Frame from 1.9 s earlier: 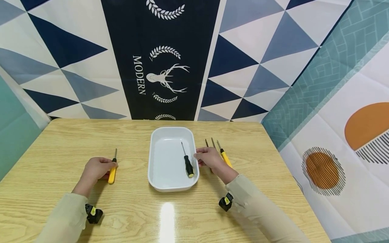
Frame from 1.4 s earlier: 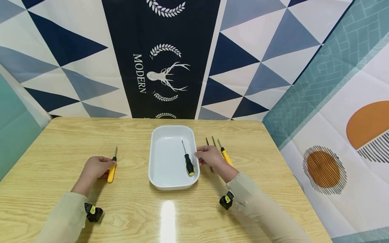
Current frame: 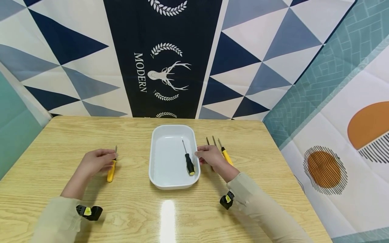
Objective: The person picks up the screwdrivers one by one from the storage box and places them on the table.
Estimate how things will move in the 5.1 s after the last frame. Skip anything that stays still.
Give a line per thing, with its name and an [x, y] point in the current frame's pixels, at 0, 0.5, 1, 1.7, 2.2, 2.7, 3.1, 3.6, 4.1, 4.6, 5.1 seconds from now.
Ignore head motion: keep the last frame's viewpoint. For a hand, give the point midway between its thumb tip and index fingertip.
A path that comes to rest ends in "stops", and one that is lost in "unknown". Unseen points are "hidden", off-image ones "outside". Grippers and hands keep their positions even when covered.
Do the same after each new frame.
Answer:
left hand: [123, 152] [136, 148] [158, 147] [180, 150] [188, 155] [191, 157] [193, 158] [194, 160] [195, 162] stops

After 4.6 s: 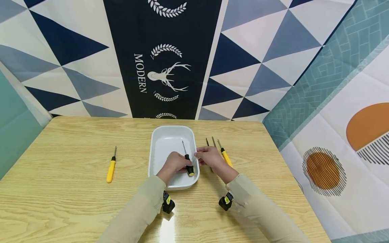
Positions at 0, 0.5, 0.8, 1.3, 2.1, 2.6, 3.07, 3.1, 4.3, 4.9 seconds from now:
black screwdriver with yellow spots: [188, 161] [189, 160] [190, 159] [187, 156] [187, 153] [187, 153] [186, 153] [186, 153] [180, 154] [169, 152]
left hand: [195, 163] [196, 164] [197, 162] [194, 159] [193, 155] [193, 156] [192, 156] [191, 156] [185, 157] [174, 155]

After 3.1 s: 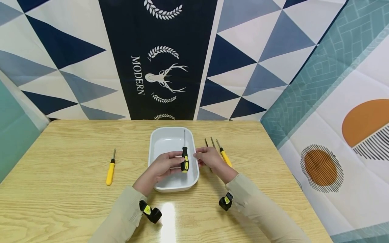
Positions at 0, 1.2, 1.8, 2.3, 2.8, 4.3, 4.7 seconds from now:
black screwdriver with yellow spots: [185, 154] [179, 154] [168, 153] [165, 152] [152, 151] [127, 163] [126, 163]
left hand: [190, 156] [184, 157] [173, 155] [169, 155] [156, 153] [131, 165] [130, 166]

